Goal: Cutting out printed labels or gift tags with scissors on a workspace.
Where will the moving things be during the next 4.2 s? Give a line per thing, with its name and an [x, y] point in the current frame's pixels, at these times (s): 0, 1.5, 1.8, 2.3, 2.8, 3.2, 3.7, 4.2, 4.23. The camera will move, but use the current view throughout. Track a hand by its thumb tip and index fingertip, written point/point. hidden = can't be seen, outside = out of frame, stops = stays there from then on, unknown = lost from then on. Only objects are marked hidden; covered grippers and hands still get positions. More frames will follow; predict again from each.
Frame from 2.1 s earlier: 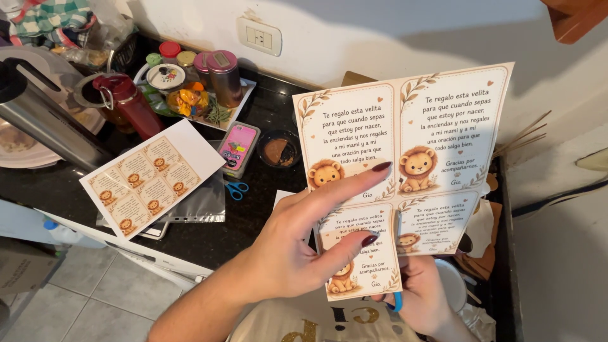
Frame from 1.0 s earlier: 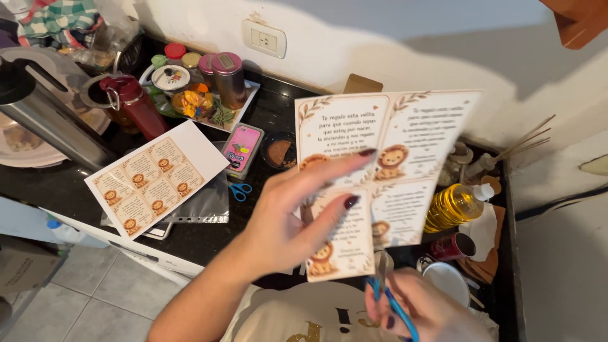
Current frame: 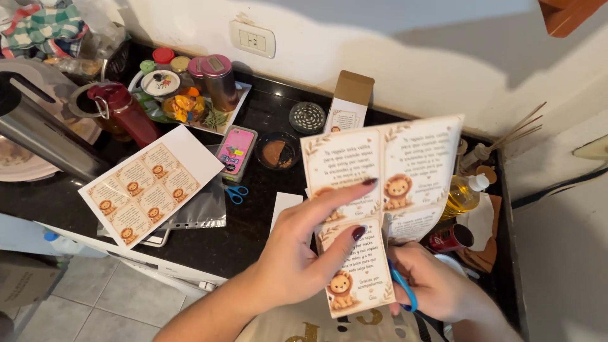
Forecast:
large blue-handled scissors: [397, 272] hidden hidden [399, 287] hidden hidden hidden hidden hidden
lion gift tag sheet: [380, 204] [381, 219] [382, 218] [387, 227] [386, 237] [390, 242] [390, 245] stops
left hand: [354, 232]/[366, 188] [356, 234]/[374, 186] [358, 235]/[374, 186] [362, 242]/[381, 192] [355, 225]/[373, 185] [359, 233]/[379, 193] [361, 237]/[382, 195] [360, 241]/[382, 198] [361, 242]/[383, 199]
right hand: [377, 289]/[365, 279] [366, 282]/[361, 265] [367, 281]/[361, 264] [369, 279]/[361, 259] [369, 290]/[359, 267] [371, 284]/[361, 261] stops

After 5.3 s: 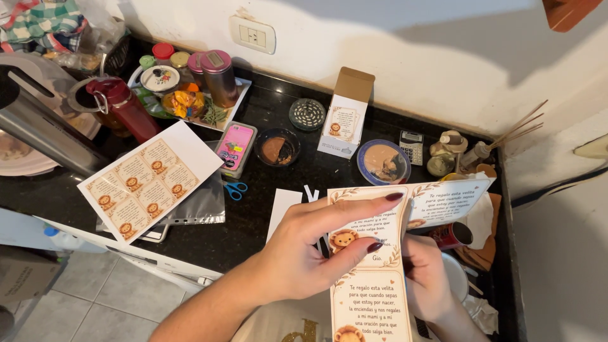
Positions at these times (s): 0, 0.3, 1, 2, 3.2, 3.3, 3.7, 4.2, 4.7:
large blue-handled scissors: [404, 242] [405, 270] [371, 227] [372, 227] [374, 228] [374, 228] [373, 228] [391, 266] [427, 255]
lion gift tag sheet: [394, 249] [395, 251] [365, 266] [365, 270] [367, 273] [367, 273] [366, 273] [349, 287] [322, 240]
strip of two lion tags: hidden hidden hidden hidden hidden hidden hidden [401, 218] [337, 168]
left hand: [366, 245]/[389, 200] [367, 247]/[381, 201] [346, 218]/[389, 209] [349, 223]/[391, 211] [350, 230]/[393, 218] [350, 229]/[392, 219] [349, 230]/[393, 218] [342, 221]/[390, 203] [282, 195]/[311, 158]
right hand: [375, 267]/[368, 250] [375, 267]/[369, 251] [368, 289]/[356, 273] [364, 288]/[353, 272] [362, 284]/[355, 269] [363, 283]/[356, 271] [364, 282]/[356, 269] [380, 293]/[367, 276] [397, 275]/[391, 253]

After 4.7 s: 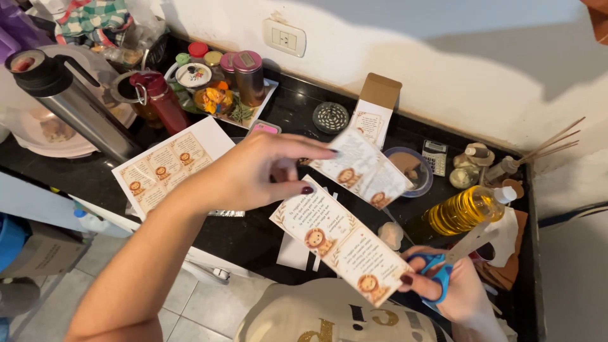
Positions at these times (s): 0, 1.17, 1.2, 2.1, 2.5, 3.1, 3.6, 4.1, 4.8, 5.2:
large blue-handled scissors: [445, 263] [506, 183] [507, 181] [396, 257] [398, 256] [397, 255] stops
lion gift tag sheet: [340, 239] [384, 205] [383, 203] [387, 199] [391, 203] stops
strip of two lion tags: [361, 169] [274, 211] stops
left hand: [305, 192]/[336, 158] [360, 223]/[364, 202] [362, 221]/[367, 202] [367, 221]/[374, 219] [372, 225]/[378, 220] [370, 224]/[376, 215] stops
right hand: [413, 282]/[407, 259] [464, 206]/[469, 189] [466, 205]/[471, 187] [382, 281]/[375, 240] [386, 282]/[377, 252] [384, 279]/[377, 250] [382, 277]/[379, 254] [380, 273]/[383, 263] [378, 272]/[387, 273] [377, 270]/[384, 269]

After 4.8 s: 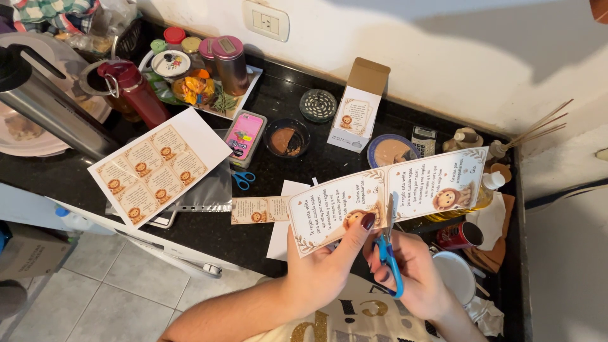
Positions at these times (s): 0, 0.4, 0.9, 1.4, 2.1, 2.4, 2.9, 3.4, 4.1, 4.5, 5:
large blue-handled scissors: [389, 247] [388, 247] [389, 244] [390, 245] [394, 247] [393, 247] [405, 262] [401, 281] [403, 287] stops
lion gift tag sheet: [388, 199] [387, 200] [390, 202] [395, 206] [399, 208] [399, 208] [397, 227] [391, 257] stops
left hand: [365, 223]/[368, 209] [364, 224]/[368, 213] [366, 226]/[369, 216] [370, 228]/[374, 214] [372, 234]/[376, 219] [374, 233]/[380, 222] [331, 245]/[357, 183] [366, 244]/[406, 236] [368, 252]/[409, 235] stops
right hand: [372, 269]/[381, 269] [371, 266]/[378, 265] [372, 269]/[378, 264] [374, 264]/[383, 267] [375, 266]/[384, 266] [375, 269]/[384, 265] [395, 285]/[399, 278] [395, 311]/[395, 300] [401, 316]/[389, 298] [390, 316]/[389, 300] [388, 314]/[387, 300]

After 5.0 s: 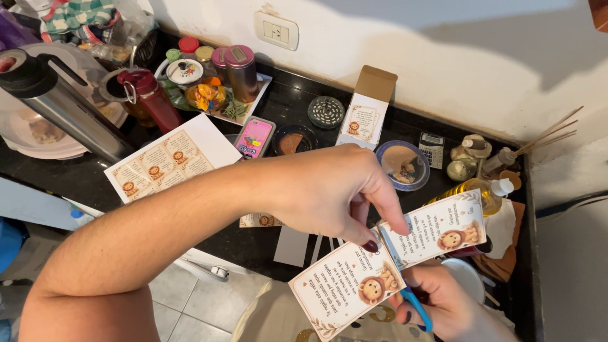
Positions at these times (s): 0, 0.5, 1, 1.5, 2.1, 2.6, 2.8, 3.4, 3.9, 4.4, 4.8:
large blue-handled scissors: [407, 289] [425, 300] [426, 242] [387, 218] [475, 214] [487, 213] [478, 208] [455, 208] [456, 210] [438, 207] [428, 211]
lion gift tag sheet: [389, 256] [303, 249] [274, 241] [328, 245] [349, 190] [372, 207] [382, 228] [374, 215] [372, 215] [372, 238] [360, 208]
single lion gift tag: hidden [373, 191] [297, 210] [288, 212] stops
left hand: [368, 251]/[407, 235] [315, 212]/[348, 198] [282, 211]/[270, 197] [338, 208]/[334, 191] [357, 209]/[362, 195] [371, 222]/[376, 209] [375, 244]/[381, 233] [361, 229]/[359, 229] [360, 229]/[359, 229] [354, 246]/[347, 249] [393, 264]/[402, 220]
right hand: [393, 316]/[392, 302] [413, 327]/[428, 320] [414, 267]/[412, 262] [367, 242]/[368, 241] [443, 218]/[433, 218] [451, 218]/[441, 216] [436, 221]/[430, 215] [422, 226]/[413, 228] [421, 224]/[414, 228] [409, 232]/[409, 226] [396, 227]/[390, 221]

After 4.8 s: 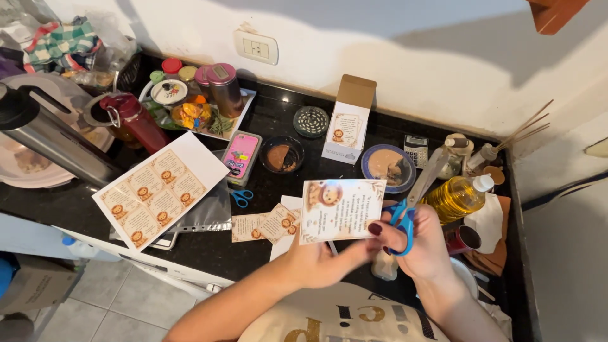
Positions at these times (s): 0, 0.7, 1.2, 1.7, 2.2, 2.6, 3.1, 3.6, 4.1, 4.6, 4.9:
large blue-handled scissors: [409, 209] [386, 258] [385, 257] [384, 256] [384, 255] [383, 252] [384, 252] [382, 254] stops
lion gift tag sheet: [342, 210] [330, 204] [331, 209] [331, 209] [331, 210] [331, 211] [331, 212] [331, 214] [331, 214] [335, 218] [335, 218]
left hand: [374, 262]/[379, 218] [355, 215]/[362, 212] [357, 217]/[364, 200] [356, 215]/[363, 196] [356, 216]/[363, 197] [355, 219]/[361, 205] [356, 220]/[360, 210] [356, 222]/[362, 211] [357, 221]/[362, 215] [361, 225]/[365, 221] [363, 225]/[365, 220]
right hand: [379, 226]/[374, 221] [375, 281]/[379, 262] [378, 284]/[368, 252] [375, 283]/[368, 262] [374, 280]/[372, 267] [371, 278]/[372, 270] [370, 278]/[373, 274] [370, 279]/[374, 275] [365, 275]/[374, 274] [374, 278]/[376, 275] [373, 279]/[376, 274]

